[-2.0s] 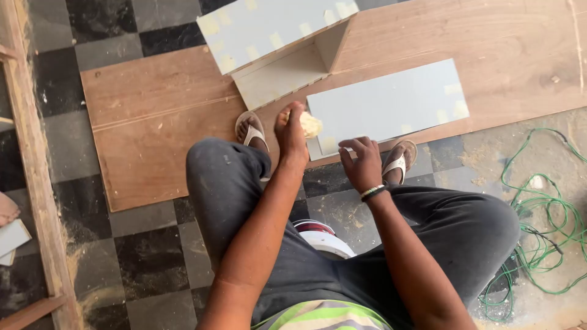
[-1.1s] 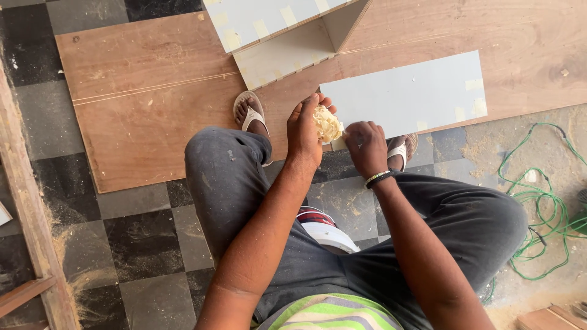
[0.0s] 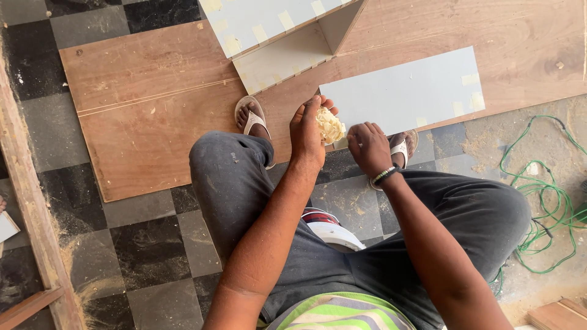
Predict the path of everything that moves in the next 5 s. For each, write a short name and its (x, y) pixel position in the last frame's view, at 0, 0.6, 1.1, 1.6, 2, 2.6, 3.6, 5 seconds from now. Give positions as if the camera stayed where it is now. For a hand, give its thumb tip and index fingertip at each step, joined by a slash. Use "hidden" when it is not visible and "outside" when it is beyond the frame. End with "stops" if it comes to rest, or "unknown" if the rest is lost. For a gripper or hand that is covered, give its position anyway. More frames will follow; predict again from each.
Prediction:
crumpled ball of masking tape: (329, 126) (332, 129) (342, 140) (343, 127) (356, 136) (335, 115) (337, 118) (357, 137)
left hand: (316, 99)/(323, 98) (319, 102)/(328, 102) (341, 112)/(349, 118) (350, 110)/(350, 103) (379, 154)/(361, 115) (346, 103)/(334, 93) (350, 108)/(336, 98) (372, 143)/(366, 105)
right hand: (350, 136)/(353, 136) (346, 160)/(347, 161) (330, 168)/(336, 170) (362, 155)/(362, 154) (369, 134)/(367, 133) (348, 139)/(352, 135) (344, 140)/(352, 132) (381, 129)/(362, 128)

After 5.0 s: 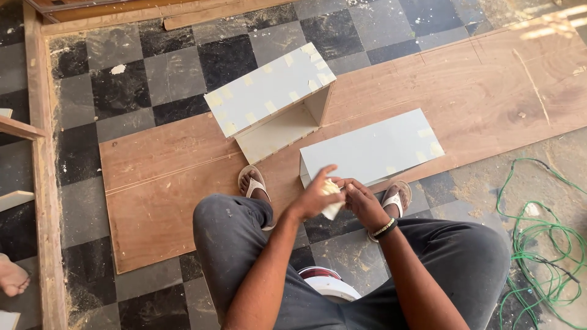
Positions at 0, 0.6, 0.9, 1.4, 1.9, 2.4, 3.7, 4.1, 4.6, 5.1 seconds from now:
crumpled ball of masking tape: (331, 192) (308, 183) (307, 179) (305, 181) (301, 182) (303, 181) (303, 197) (299, 201) (283, 182) (320, 190)
white laminated drawer box: (372, 152) (372, 152) (372, 152) (372, 152) (372, 152) (372, 152) (378, 159) (383, 158) stops
left hand: (342, 196)/(335, 167) (315, 168)/(311, 172) (313, 167)/(310, 171) (311, 167)/(309, 170) (303, 168)/(303, 170) (313, 168)/(297, 167) (319, 198)/(310, 197) (309, 197)/(305, 195) (288, 175)/(280, 165) (318, 174)/(324, 175)
right hand: (350, 185)/(336, 186) (335, 191)/(333, 187) (327, 195)/(328, 194) (327, 201)/(328, 199) (328, 197)/(328, 196) (329, 186)/(332, 188) (355, 201)/(360, 180) (357, 195)/(359, 182) (364, 182)/(363, 176) (361, 179)/(365, 178)

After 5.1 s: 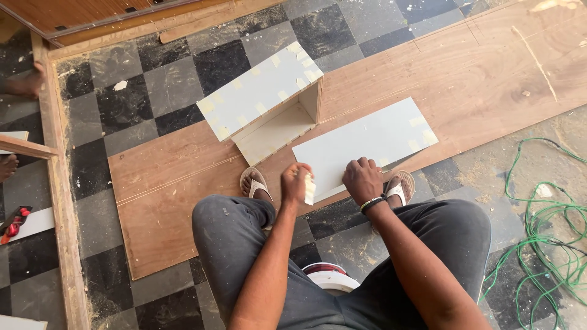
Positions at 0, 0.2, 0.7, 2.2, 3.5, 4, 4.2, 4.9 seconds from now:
crumpled ball of masking tape: (307, 184) (318, 193) (317, 192) (328, 207) (323, 196) stops
left hand: (304, 169)/(310, 170) (322, 179)/(326, 180) (321, 177)/(325, 180) (336, 194)/(343, 186) (329, 179)/(331, 180) stops
right hand: (346, 171)/(351, 170) (347, 170)/(354, 172) (348, 179)/(349, 175) (340, 187)/(336, 191) (381, 165)/(384, 159) stops

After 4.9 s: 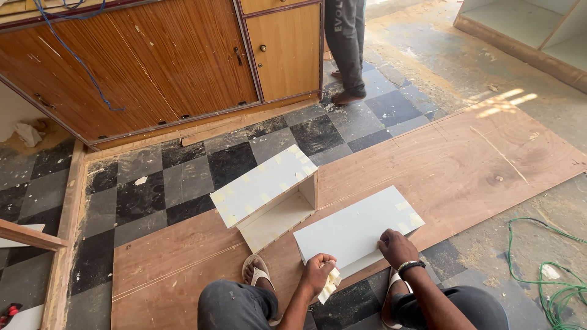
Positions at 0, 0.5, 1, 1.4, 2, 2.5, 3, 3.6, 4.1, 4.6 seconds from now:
left hand: (333, 260)/(336, 262) (334, 261)/(336, 262) (334, 262)/(336, 264) (334, 260)/(336, 261) (334, 261)/(336, 263) (332, 259)/(335, 261) (331, 257)/(333, 260) (346, 263)/(347, 262) (338, 266)/(343, 265) (326, 266)/(330, 263)
right hand: (379, 243)/(384, 242) (379, 239)/(383, 241) (381, 241)/(386, 246) (386, 253)/(391, 256) (378, 242)/(372, 256) (383, 250)/(374, 257) (386, 256)/(395, 258) (343, 271)/(343, 264) (343, 277)/(345, 260) (396, 238)/(398, 231)

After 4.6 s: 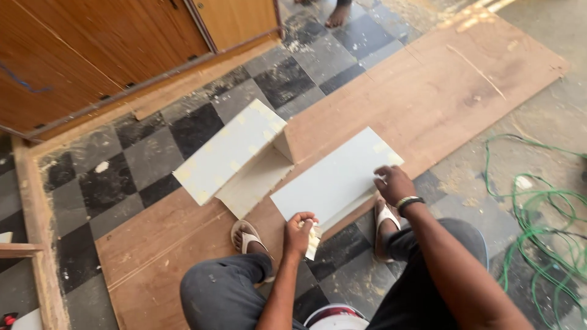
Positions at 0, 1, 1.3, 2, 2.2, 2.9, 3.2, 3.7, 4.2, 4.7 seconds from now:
crumpled ball of masking tape: (313, 236) (310, 237) (310, 234) (309, 235) (309, 236) (313, 235) (312, 236) (308, 234) (308, 232) (330, 242)
left hand: (311, 220)/(314, 216) (310, 221)/(311, 217) (309, 218)/(311, 216) (309, 219)/(311, 217) (308, 220)/(310, 218) (310, 220)/(311, 218) (309, 220)/(310, 218) (308, 217)/(308, 216) (307, 216)/(307, 215) (334, 224)/(330, 206)
right hand: (376, 180)/(377, 173) (381, 173)/(381, 170) (378, 170)/(377, 164) (379, 165)/(382, 166) (377, 162)/(383, 163) (380, 164)/(381, 165) (380, 170)/(382, 169) (386, 175)/(387, 178) (376, 195)/(380, 178) (343, 228)/(341, 229)

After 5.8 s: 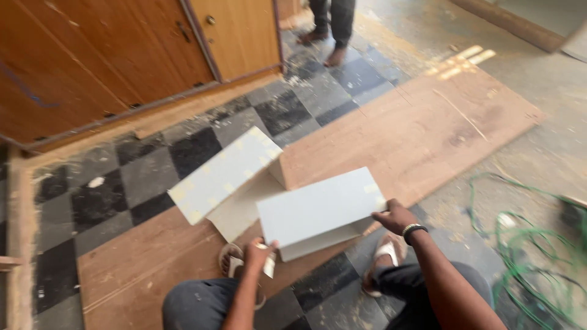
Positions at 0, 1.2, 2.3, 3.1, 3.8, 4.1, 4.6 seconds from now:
crumpled ball of masking tape: (269, 258) (298, 247) (298, 240) (301, 240) (297, 239) (297, 238) (305, 238)
left hand: (278, 243)/(268, 245) (306, 237)/(303, 234) (308, 235)/(301, 228) (310, 238)/(303, 226) (306, 235)/(298, 228) (308, 234)/(300, 227) (311, 234)/(306, 224)
right hand: (373, 215)/(388, 208) (382, 222)/(384, 218) (393, 219)/(394, 223) (399, 217)/(393, 224) (393, 224)/(388, 222) (391, 224)/(385, 225) (331, 244)/(327, 246)

